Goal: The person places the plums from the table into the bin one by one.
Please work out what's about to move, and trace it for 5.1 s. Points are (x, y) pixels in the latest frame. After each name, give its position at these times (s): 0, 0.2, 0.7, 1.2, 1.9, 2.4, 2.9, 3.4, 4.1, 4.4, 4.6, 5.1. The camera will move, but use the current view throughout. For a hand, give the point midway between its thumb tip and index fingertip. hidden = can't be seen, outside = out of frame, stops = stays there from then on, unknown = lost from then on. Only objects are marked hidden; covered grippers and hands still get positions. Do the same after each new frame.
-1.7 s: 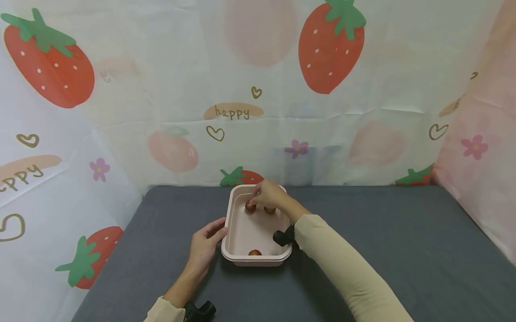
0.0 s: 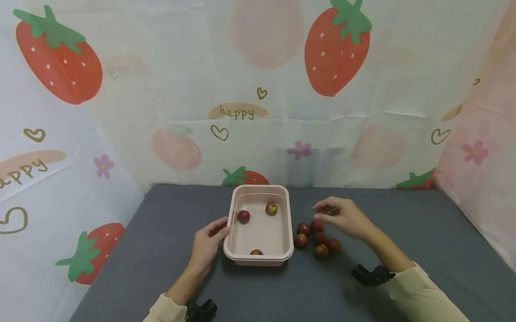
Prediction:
red and yellow plum: (334, 245) (334, 245) (334, 245) (333, 245) (333, 244) (333, 245) (333, 244) (333, 244) (334, 237) (336, 232) (336, 228) (335, 220)
right hand: (308, 210) (315, 216) (323, 230) (322, 239) (322, 239) (322, 239) (322, 239) (322, 239) (323, 231) (326, 225) (327, 222) (327, 215)

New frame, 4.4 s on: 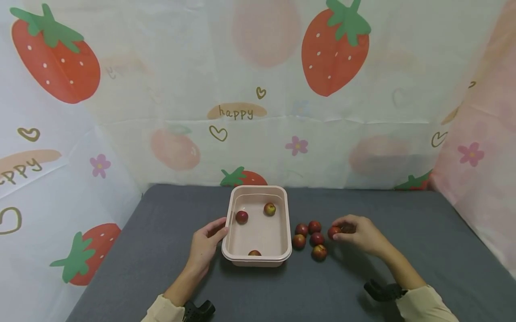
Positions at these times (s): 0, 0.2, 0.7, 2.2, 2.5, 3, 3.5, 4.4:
red and yellow plum: (334, 233) (334, 229) (333, 221) (324, 196) (319, 192) (308, 187) (296, 186) (275, 192)
right hand: (324, 226) (325, 222) (325, 216) (317, 192) (312, 188) (301, 183) (289, 184) (269, 190)

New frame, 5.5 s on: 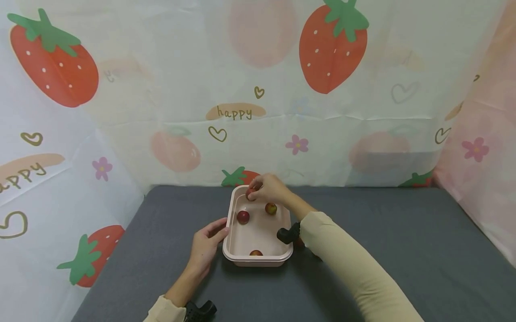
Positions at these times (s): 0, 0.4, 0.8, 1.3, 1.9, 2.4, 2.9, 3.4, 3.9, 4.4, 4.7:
red and yellow plum: (251, 193) (252, 201) (251, 204) (250, 205) stops
right hand: (246, 192) (247, 198) (247, 200) (247, 198) (260, 189) (284, 195) (302, 209) (312, 225) (312, 241) (311, 247) (311, 247)

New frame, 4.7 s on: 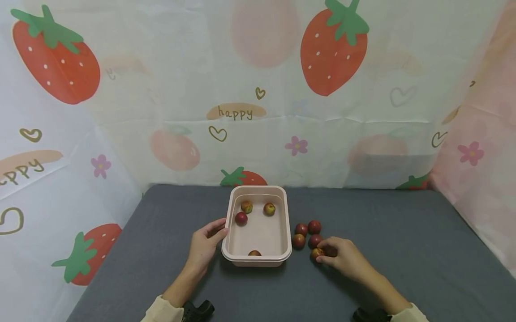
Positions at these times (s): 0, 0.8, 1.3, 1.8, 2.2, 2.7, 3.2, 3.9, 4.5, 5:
red and yellow plum: (317, 256) (317, 256) (319, 245) (318, 229) (315, 217) (307, 205) (294, 198) (272, 190) (260, 194) (259, 196)
right hand: (309, 247) (310, 248) (312, 238) (312, 223) (309, 213) (300, 201) (288, 194) (267, 186) (254, 191) (252, 193)

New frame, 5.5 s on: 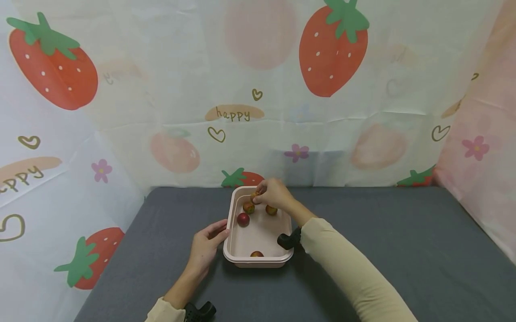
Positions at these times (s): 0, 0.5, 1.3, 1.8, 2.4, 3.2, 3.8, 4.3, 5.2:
red and yellow plum: (256, 199) (258, 201) (275, 238) stops
right hand: (252, 194) (253, 197) (255, 197) (261, 189) (292, 195) (308, 216) (308, 220) stops

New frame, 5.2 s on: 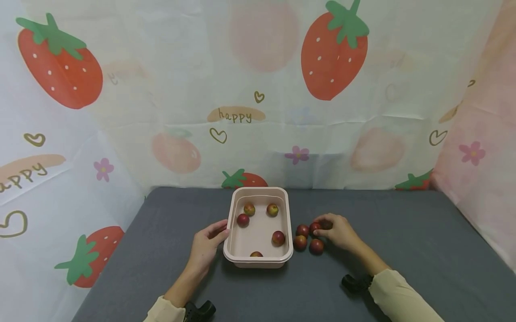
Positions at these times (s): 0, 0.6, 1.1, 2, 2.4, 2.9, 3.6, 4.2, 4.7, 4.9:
dark red plum: (315, 229) (318, 230) (323, 221) (316, 203) (309, 195) (297, 188) (278, 186) (263, 188) (259, 195) (259, 198)
right hand: (307, 223) (309, 222) (315, 215) (309, 199) (301, 192) (290, 186) (272, 183) (259, 187) (254, 194) (253, 196)

